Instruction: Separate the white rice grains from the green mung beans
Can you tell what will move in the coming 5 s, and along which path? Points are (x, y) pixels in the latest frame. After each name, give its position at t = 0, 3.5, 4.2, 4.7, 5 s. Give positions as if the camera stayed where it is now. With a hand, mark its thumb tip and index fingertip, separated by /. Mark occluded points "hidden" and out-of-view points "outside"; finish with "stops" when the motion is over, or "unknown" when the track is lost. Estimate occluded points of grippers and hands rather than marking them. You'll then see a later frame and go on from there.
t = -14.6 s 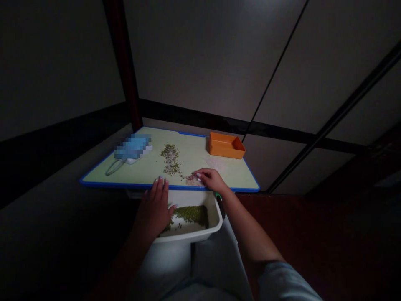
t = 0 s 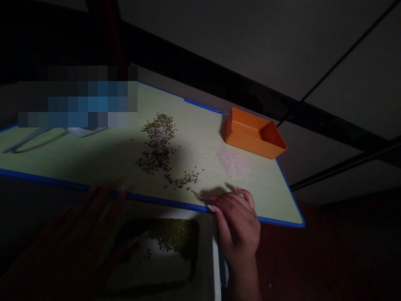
small clear pink plastic scraper card: (202, 197) (199, 201) (202, 190) stops
right hand: (215, 206)/(208, 205) (213, 210)/(200, 205) (213, 203)/(201, 193) stops

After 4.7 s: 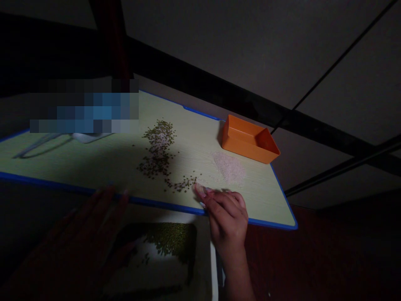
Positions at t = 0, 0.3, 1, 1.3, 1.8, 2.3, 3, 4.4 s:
small clear pink plastic scraper card: (200, 192) (201, 191) (208, 179) (212, 177) (211, 175) (205, 180) (202, 177) (208, 174)
left hand: (133, 243)/(128, 202) (131, 234)/(123, 200) (130, 233)/(128, 191) (134, 231)/(134, 189) (148, 216)/(143, 180) (136, 219)/(146, 183) (133, 228)/(136, 188) (134, 235)/(135, 194)
right hand: (209, 203)/(201, 196) (210, 202)/(200, 195) (213, 182)/(208, 182) (221, 182)/(215, 176) (218, 185)/(212, 179) (214, 187)/(208, 181) (204, 180)/(203, 180) (213, 176)/(212, 175)

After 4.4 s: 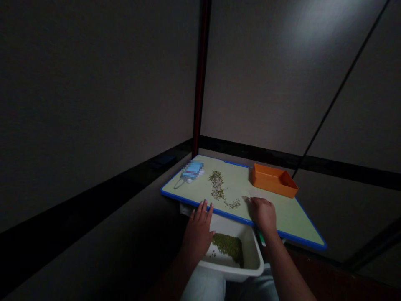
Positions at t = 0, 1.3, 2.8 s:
small clear pink plastic scraper card: (247, 200) (238, 184) (251, 186)
right hand: (251, 200)/(250, 201) (243, 184)/(243, 184) (255, 183)/(256, 186)

